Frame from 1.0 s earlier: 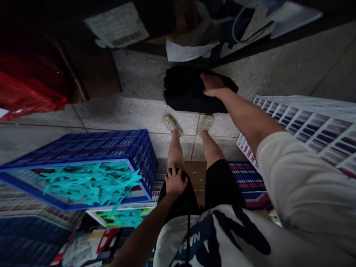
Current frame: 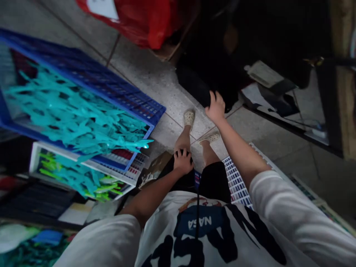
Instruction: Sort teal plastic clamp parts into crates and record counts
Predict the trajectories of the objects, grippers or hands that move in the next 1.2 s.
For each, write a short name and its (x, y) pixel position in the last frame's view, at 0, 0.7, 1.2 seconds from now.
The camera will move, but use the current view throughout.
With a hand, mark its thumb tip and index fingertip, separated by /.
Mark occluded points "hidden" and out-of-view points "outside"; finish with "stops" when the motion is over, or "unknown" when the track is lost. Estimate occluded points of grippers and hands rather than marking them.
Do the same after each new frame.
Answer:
left hand: (193, 163)/(191, 154) (175, 156)/(169, 146) (131, 160)/(129, 153)
right hand: (207, 106)/(210, 92) (152, 130)/(147, 121) (144, 133)/(141, 119)

